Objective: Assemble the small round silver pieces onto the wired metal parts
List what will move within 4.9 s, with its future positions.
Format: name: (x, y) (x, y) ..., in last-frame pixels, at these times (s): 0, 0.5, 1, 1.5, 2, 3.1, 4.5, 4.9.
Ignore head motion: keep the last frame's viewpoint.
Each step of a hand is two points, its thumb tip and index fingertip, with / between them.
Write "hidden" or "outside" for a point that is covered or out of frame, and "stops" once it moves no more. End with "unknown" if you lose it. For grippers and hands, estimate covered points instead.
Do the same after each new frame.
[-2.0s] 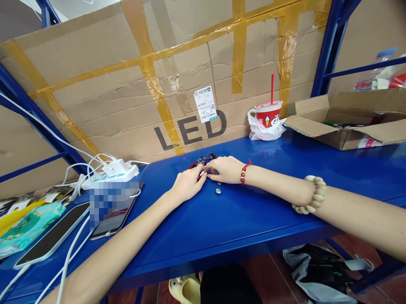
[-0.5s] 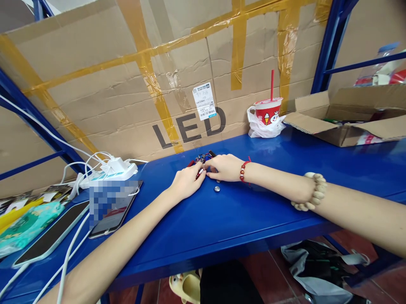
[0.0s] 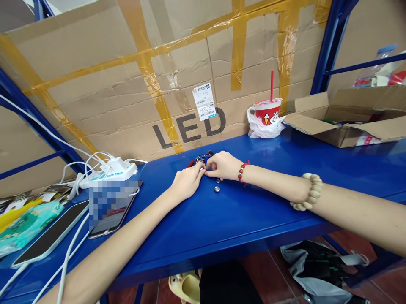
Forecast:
small wired metal part with round silver tip: (204, 170) (203, 169) (203, 169) (202, 168) (202, 168) (198, 159) (200, 160) (202, 164)
left hand: (204, 169)/(204, 171) (203, 167)/(203, 169) (203, 168)/(203, 170) (203, 169)/(203, 170) (202, 169)/(203, 169) (199, 162)/(202, 159) (200, 164)/(204, 162) (202, 167)/(207, 168)
right hand: (206, 172)/(208, 173) (203, 177)/(209, 173) (202, 175)/(209, 173) (205, 172)/(207, 171) (205, 171)/(205, 170) (199, 159)/(199, 157) (201, 161)/(202, 158) (204, 165)/(205, 162)

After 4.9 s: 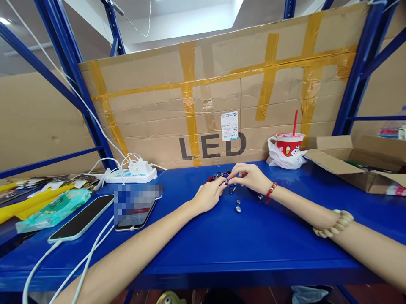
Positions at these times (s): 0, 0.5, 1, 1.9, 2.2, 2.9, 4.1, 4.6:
right hand: (228, 182)/(229, 180) (227, 183)/(229, 182) (227, 181)/(231, 183) (229, 189)/(229, 184) (230, 190)/(229, 184) (229, 190)/(230, 184) (227, 185)/(232, 186) (227, 183)/(232, 185)

